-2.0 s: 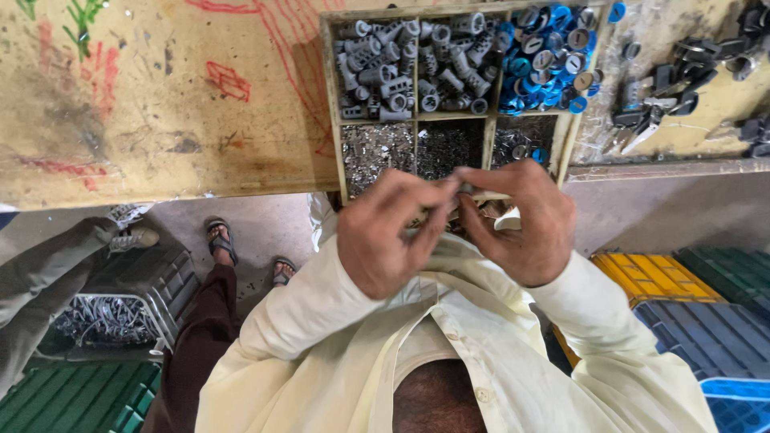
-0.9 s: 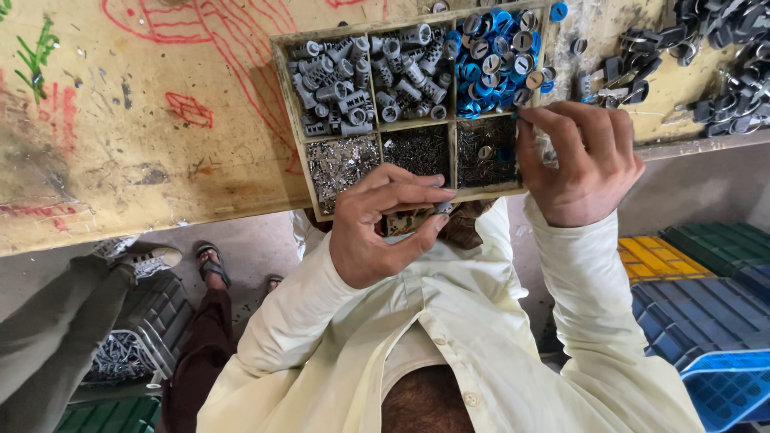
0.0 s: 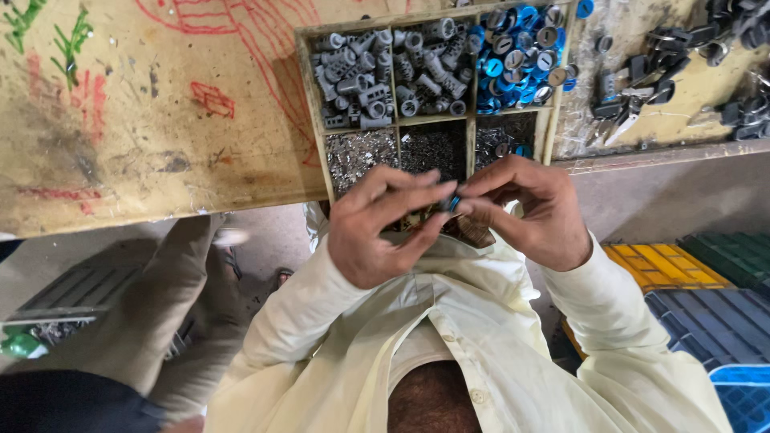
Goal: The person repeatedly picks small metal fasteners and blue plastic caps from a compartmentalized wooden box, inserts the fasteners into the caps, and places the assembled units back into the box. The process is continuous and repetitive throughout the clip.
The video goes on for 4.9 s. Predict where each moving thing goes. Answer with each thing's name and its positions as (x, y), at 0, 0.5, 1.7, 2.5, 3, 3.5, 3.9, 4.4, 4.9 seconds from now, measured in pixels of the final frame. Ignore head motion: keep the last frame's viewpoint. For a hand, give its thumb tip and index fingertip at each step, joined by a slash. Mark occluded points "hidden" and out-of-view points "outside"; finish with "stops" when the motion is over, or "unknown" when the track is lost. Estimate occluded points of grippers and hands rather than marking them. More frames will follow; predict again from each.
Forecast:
gray lock cylinder: (446, 204) (433, 213) (434, 204) (416, 252) hidden hidden hidden hidden hidden
small metal shutter piece: hidden hidden hidden hidden (364, 190) (376, 198) (405, 194) (427, 201) (426, 205)
left hand: (442, 218)/(446, 185) (437, 228)/(443, 202) (438, 220)/(446, 197) (410, 254)/(422, 234) (368, 199)/(358, 186) (364, 200)/(365, 188) (388, 204)/(384, 174) (411, 205)/(421, 184) (408, 217)/(416, 199)
right hand: (472, 209)/(475, 195) (567, 136)/(587, 127) (614, 138)/(635, 126) (442, 257)/(435, 244) (429, 160)/(434, 152) (424, 192)/(424, 182) (439, 194)/(437, 181) (451, 207)/(447, 194) (441, 216)/(447, 200)

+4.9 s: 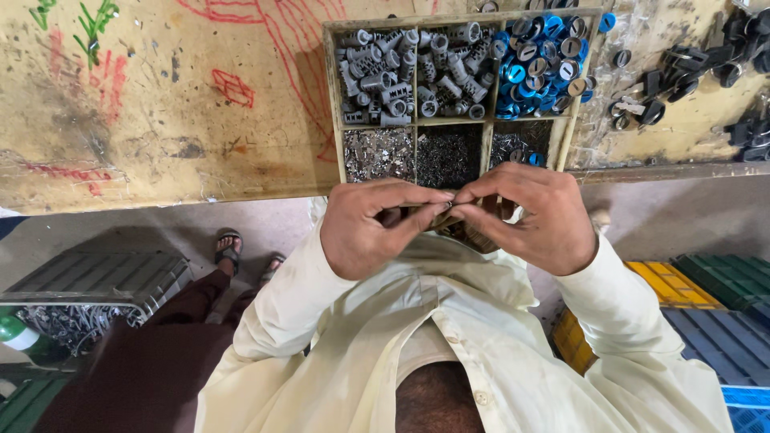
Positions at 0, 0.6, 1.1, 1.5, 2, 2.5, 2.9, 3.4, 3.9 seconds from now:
small metal shutter piece: (451, 202) (448, 200) (460, 196) (472, 191) (460, 187) (443, 193) (424, 198) (410, 179) (447, 202)
left hand: (434, 213)/(443, 195) (437, 208)/(442, 203) (449, 204)/(454, 196) (455, 195)/(467, 187) (448, 195)/(455, 187) (435, 205)/(431, 194) (416, 210)/(417, 198) (406, 190)/(400, 172) (436, 210)/(432, 199)
right hand: (464, 215)/(471, 199) (513, 174)/(516, 166) (514, 180)/(526, 171) (477, 201)/(495, 196) (468, 200)/(485, 195) (451, 206)/(467, 203) (443, 207)/(437, 202) (431, 113)/(436, 109) (463, 222)/(482, 196)

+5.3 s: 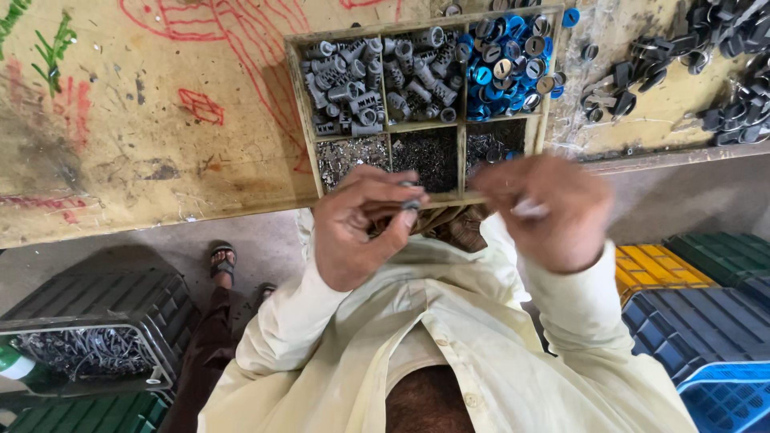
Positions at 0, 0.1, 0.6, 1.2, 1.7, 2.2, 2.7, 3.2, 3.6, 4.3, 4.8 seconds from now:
gray lock cylinder: (411, 204) (405, 204) (458, 203) (434, 200) (441, 214) (447, 226) (421, 216) (403, 219) (406, 223) (575, 91) (573, 90)
blue lock cap: (510, 155) (510, 154) (496, 198) (451, 201) (456, 214) (461, 228) (435, 217) (419, 217) (424, 221) (509, 155) (577, 102)
black-headed key: hidden hidden hidden hidden hidden hidden (607, 186) (439, 218) (431, 222) (586, 106) (582, 110)
left hand: (406, 219)/(410, 200) (399, 218)/(401, 198) (452, 228)/(462, 188) (428, 217)/(434, 184) (427, 238)/(432, 202) (446, 245)/(455, 220) (422, 226)/(434, 207) (412, 229)/(415, 211) (414, 234)/(416, 214) (358, 195)/(363, 184) (365, 200)/(361, 184)
right hand: (484, 167)/(489, 166) (515, 146)/(522, 142) (506, 203)/(507, 176) (470, 208)/(471, 192) (451, 231)/(438, 221) (546, 169)/(546, 161) (590, 183)/(607, 171) (450, 222)/(458, 222) (434, 229)/(442, 222) (589, 129)/(579, 121) (422, 181)/(425, 169)

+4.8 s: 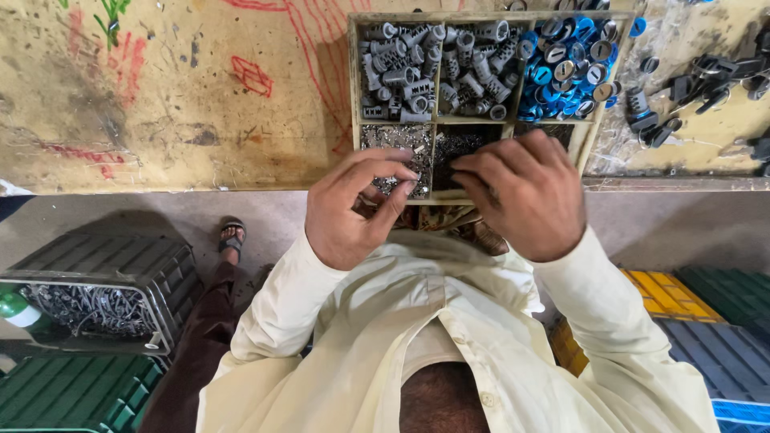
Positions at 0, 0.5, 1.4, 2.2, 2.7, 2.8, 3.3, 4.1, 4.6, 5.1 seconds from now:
small metal shutter piece: (416, 179) (432, 186) (468, 198) (468, 200) (461, 199) (461, 200) (462, 193) (478, 202) (486, 200) (479, 202)
left hand: (402, 189)/(401, 173) (414, 190)/(421, 176) (456, 204)/(464, 191) (451, 206)/(463, 195) (447, 211)/(450, 197) (453, 208)/(459, 194) (452, 206)/(456, 194) (468, 213)/(467, 200) (473, 207)/(480, 197) (466, 208)/(468, 201)
right hand: (460, 176)/(465, 165) (466, 180)/(473, 169) (483, 200)/(483, 193) (482, 208)/(484, 200) (476, 206)/(484, 194) (476, 201)/(484, 192) (527, 172)/(534, 165) (543, 170)/(554, 160) (498, 203)/(525, 192) (485, 204)/(510, 190)

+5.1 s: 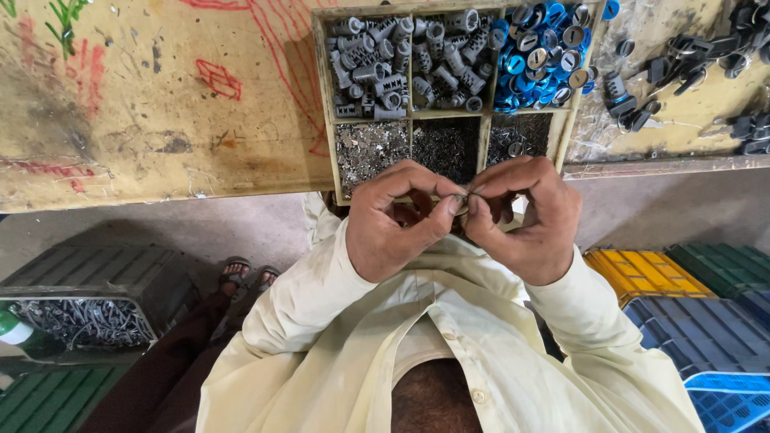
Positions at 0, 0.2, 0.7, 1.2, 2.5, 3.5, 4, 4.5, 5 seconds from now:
small metal shutter piece: (463, 201) (451, 191) (458, 185) (452, 183) (441, 187) stops
left hand: (450, 208)/(452, 201) (442, 197)/(453, 191) (440, 186)/(458, 184) (435, 186)/(456, 182) (438, 200)/(435, 188) (428, 187)/(446, 186) (429, 192)/(441, 187) (430, 190)/(443, 190) (434, 200)/(429, 185)
right hand: (470, 202)/(494, 188) (477, 204)/(497, 192) (460, 189)/(482, 181) (456, 190)/(476, 184) (452, 191)/(469, 182) (447, 187)/(465, 185) (450, 195)/(455, 195) (445, 197)/(463, 197) (454, 193)/(460, 180)

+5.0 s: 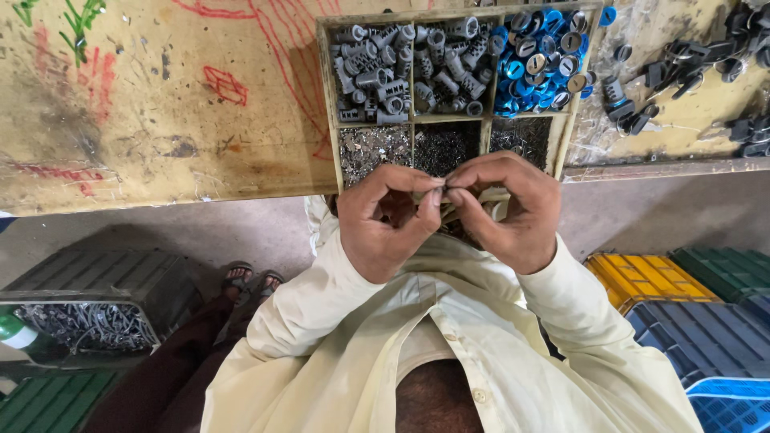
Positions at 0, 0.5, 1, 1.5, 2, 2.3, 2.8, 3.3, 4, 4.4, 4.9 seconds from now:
gray lock cylinder: hidden hidden hidden hidden hidden hidden hidden hidden (453, 204) (439, 194) (466, 218)
small metal shutter piece: (443, 186) (454, 196) (456, 195) (450, 193) (450, 191) (448, 189) (427, 206) (418, 185) (441, 202) hidden hidden
left hand: (436, 202)/(432, 187) (442, 209)/(439, 192) (443, 209)/(442, 194) (441, 206)/(437, 187) (436, 193)/(448, 190) (434, 194)/(447, 189) (424, 214)/(428, 205) (413, 194)/(408, 185) (434, 216)/(423, 201) (438, 207)/(416, 193) (448, 236)/(473, 202)
right hand: (456, 195)/(462, 183) (462, 200)/(463, 188) (467, 197)/(466, 188) (456, 202)/(466, 190) (456, 201)/(480, 198) (455, 199)/(478, 193) (439, 220)/(444, 205) (442, 90)/(461, 72) (465, 206)/(464, 187) (463, 202)/(453, 185) (455, 230)/(475, 229)

